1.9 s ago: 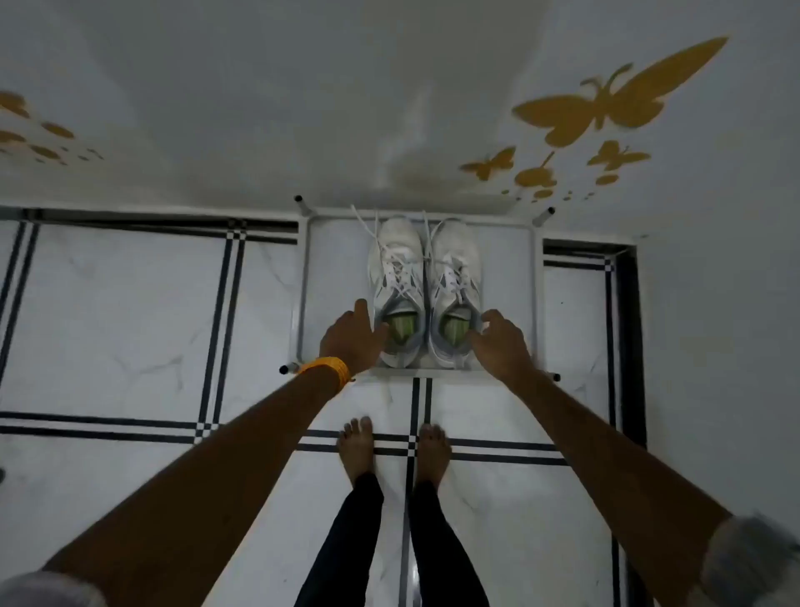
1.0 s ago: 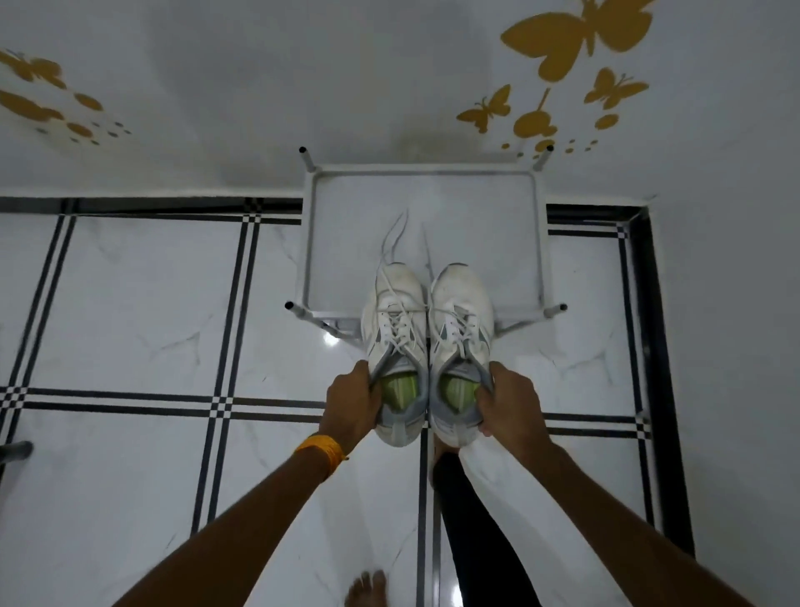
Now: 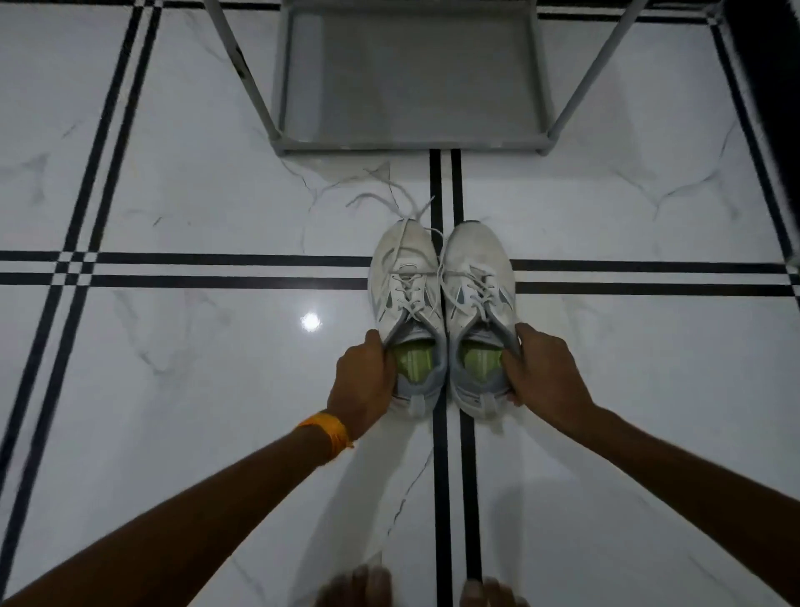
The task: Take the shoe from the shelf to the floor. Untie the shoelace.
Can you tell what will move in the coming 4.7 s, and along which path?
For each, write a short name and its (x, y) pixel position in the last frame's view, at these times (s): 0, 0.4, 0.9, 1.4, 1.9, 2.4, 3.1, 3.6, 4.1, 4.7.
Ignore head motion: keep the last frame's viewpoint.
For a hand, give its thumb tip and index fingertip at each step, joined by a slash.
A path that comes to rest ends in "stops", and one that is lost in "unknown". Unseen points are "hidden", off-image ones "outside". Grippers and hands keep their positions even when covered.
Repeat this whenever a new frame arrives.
white shoelace: (408, 292) (411, 297) (411, 301) (411, 302) (414, 306) (442, 292) (414, 287) (414, 293) (422, 303) (415, 284)
left hand: (395, 344)/(386, 350) (369, 303)/(382, 324) (395, 292)/(403, 299) (369, 291)/(382, 302) (372, 289)/(381, 294) (456, 299)/(459, 296) (434, 249)/(426, 248) (413, 242)/(427, 238) (404, 293)/(379, 264) (423, 251)/(412, 233)
right hand: (508, 346)/(513, 355) (459, 311)/(460, 333) (438, 306)/(427, 310) (444, 293)/(437, 299) (449, 293)/(447, 309) (439, 199)/(424, 222) (446, 226)/(433, 208) (429, 248)/(430, 268) (502, 176)/(497, 202) (457, 183)/(440, 181)

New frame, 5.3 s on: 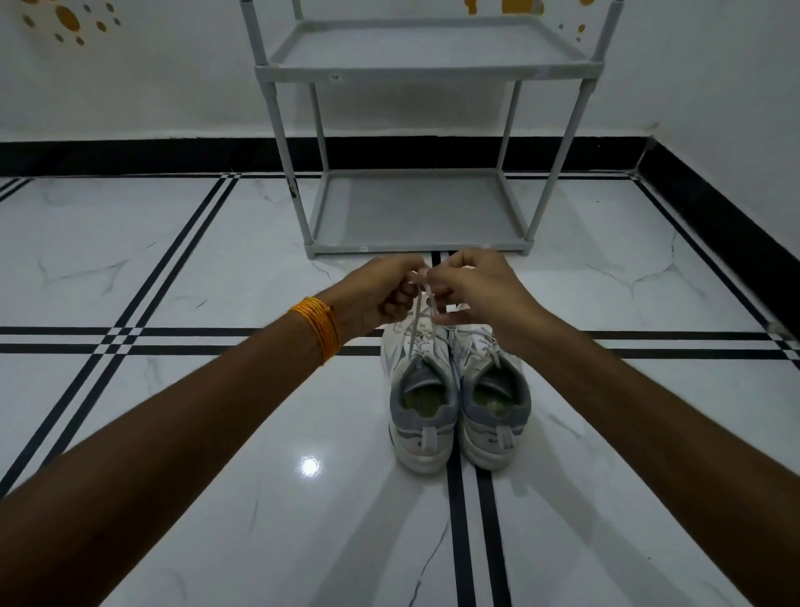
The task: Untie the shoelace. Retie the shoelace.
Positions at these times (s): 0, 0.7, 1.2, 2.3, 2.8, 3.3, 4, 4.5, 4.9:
white shoelace: (421, 310) (422, 353) (418, 345) (418, 340) (422, 333) (427, 334) (424, 334) (423, 342) (430, 340)
left hand: (425, 270)/(419, 281) (364, 335)/(361, 327) (402, 352)/(403, 354) (403, 328)/(404, 346) (413, 323)/(421, 327) (422, 328)/(420, 322) (432, 334)/(422, 338) (427, 338)/(423, 331) (426, 330)/(426, 342)
right hand: (424, 275)/(436, 279) (501, 339)/(511, 331) (434, 357)/(435, 358) (437, 326)/(434, 344) (430, 332)/(420, 320) (442, 335)/(426, 324) (434, 342)/(424, 325) (435, 346)/(430, 332) (436, 334)/(436, 335)

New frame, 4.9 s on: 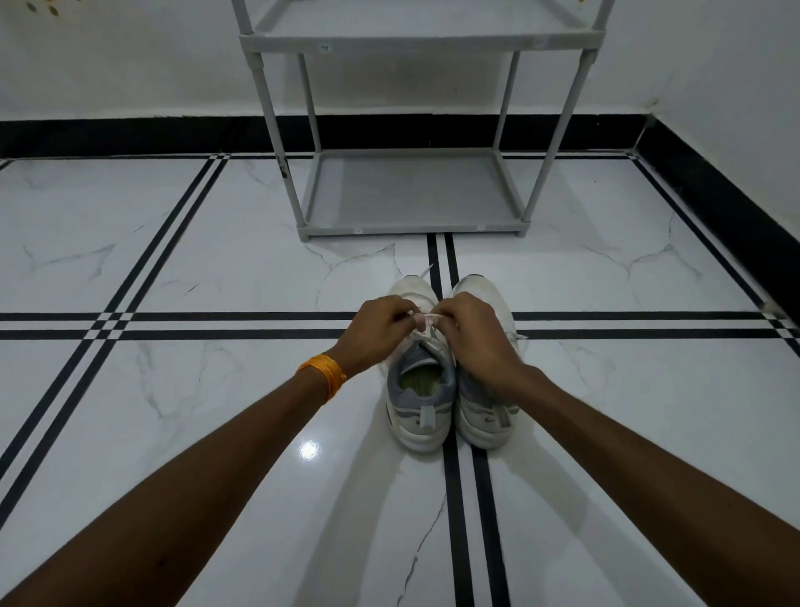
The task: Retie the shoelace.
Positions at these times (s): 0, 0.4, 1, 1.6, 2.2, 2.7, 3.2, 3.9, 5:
white shoelace: (425, 322) (418, 320) (417, 320) (417, 334) stops
left hand: (421, 311)/(421, 324) (419, 303)/(425, 325) (417, 306)/(423, 329) (380, 314)/(374, 331) (374, 320)/(362, 333) (371, 312)/(368, 311) (381, 329)/(381, 327) (391, 340)/(382, 335) (350, 329)/(355, 324)
right hand: (431, 315)/(431, 317) (420, 316)/(426, 305) (421, 322)/(428, 313) (482, 352)/(476, 349) (473, 335)/(476, 348) (457, 309)/(456, 321) (445, 334)/(456, 345) (443, 336)/(471, 361) (470, 345)/(474, 351)

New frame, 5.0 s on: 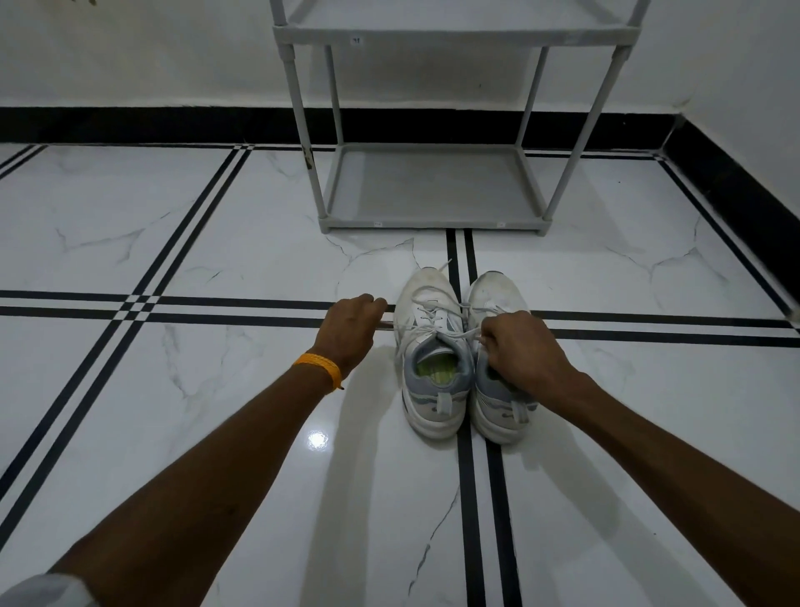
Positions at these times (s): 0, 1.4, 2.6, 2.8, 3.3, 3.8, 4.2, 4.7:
white shoelace: (489, 312) (489, 312) (500, 331) (492, 325) (504, 326) (506, 328) (498, 329) (499, 333)
left hand: (370, 320)/(374, 315) (422, 316)/(404, 341) (480, 331)/(479, 325) (468, 331)/(461, 333) (472, 343)/(472, 335) (473, 337)/(466, 338) (474, 339)/(464, 347) (480, 348)/(463, 345)
right hand: (488, 341)/(492, 347) (460, 337)/(455, 324) (504, 362)/(504, 339) (494, 336)/(499, 339) (531, 308)/(527, 312) (562, 330)/(557, 300) (502, 344)/(502, 346) (492, 357)/(529, 353)

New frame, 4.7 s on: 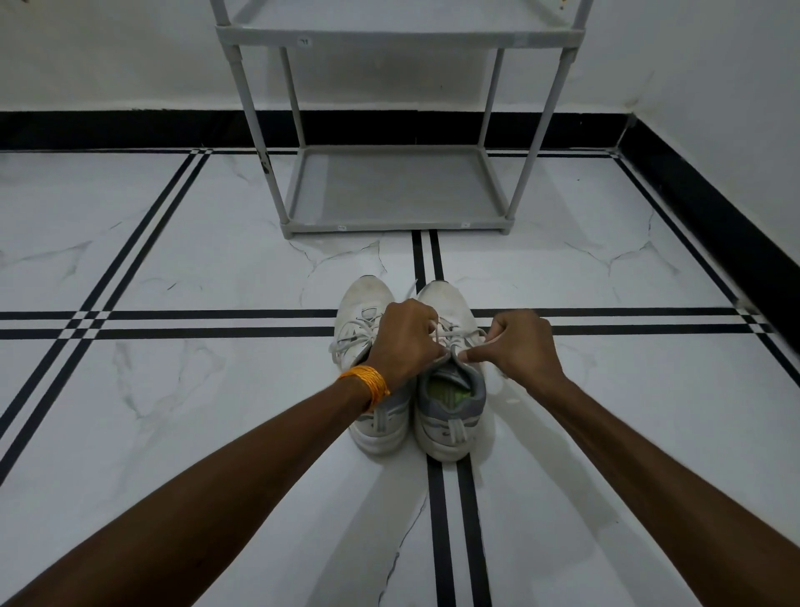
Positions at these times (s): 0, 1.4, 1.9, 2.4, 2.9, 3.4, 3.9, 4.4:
white shoelace: (452, 337) (457, 281) (456, 260) (459, 282) (453, 283) (448, 296) (447, 330) (454, 336)
left hand: (444, 350)/(426, 348) (481, 176)/(468, 218) (480, 245)/(488, 239) (472, 227)/(445, 248) (475, 222)/(470, 249) (364, 249)/(367, 244) (424, 327)/(434, 311) (443, 329)/(429, 340)
right hand: (455, 359)/(491, 353) (468, 246)/(466, 229) (482, 143)/(473, 159) (486, 234)/(484, 231) (458, 247)/(470, 230) (551, 268)/(542, 276) (470, 338)/(474, 320) (495, 335)/(493, 338)

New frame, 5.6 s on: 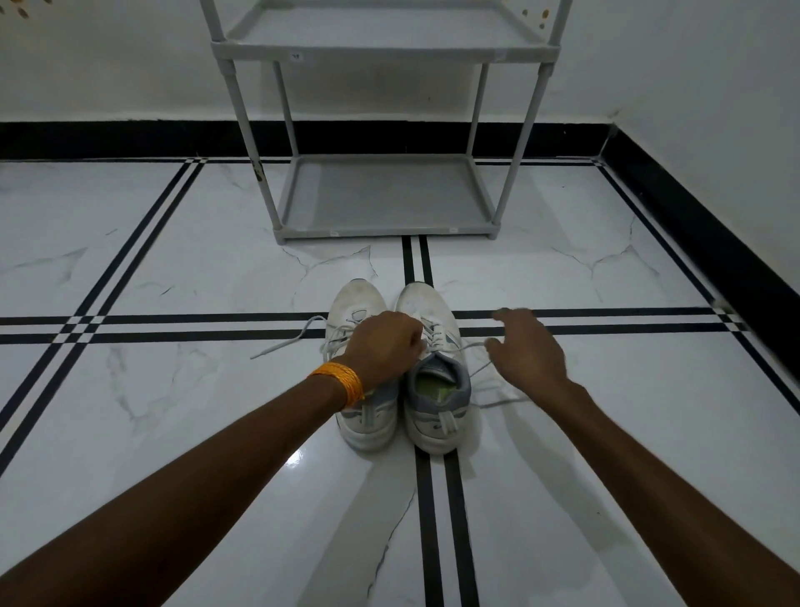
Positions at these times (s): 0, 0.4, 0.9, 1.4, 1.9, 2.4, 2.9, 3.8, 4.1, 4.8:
white shoelace: (441, 342) (435, 343) (444, 321) (447, 318) (446, 328) (444, 325) (444, 330) (441, 333) (441, 331) (437, 343)
left hand: (423, 336)/(408, 346) (423, 340)/(406, 344) (430, 301)/(441, 312) (432, 301)/(444, 304) (452, 325)/(433, 302) (449, 314)/(436, 316) (446, 324)/(445, 318) (444, 318)/(430, 322) (446, 325)/(437, 334) (394, 322)/(391, 318)
right hand: (488, 339)/(493, 320) (456, 355)/(466, 357) (451, 300)/(448, 316) (454, 310)/(443, 296) (450, 327)/(436, 312) (448, 328)/(452, 308) (454, 322)/(447, 321) (437, 338)/(449, 334) (439, 333)/(448, 326) (510, 353)/(510, 361)

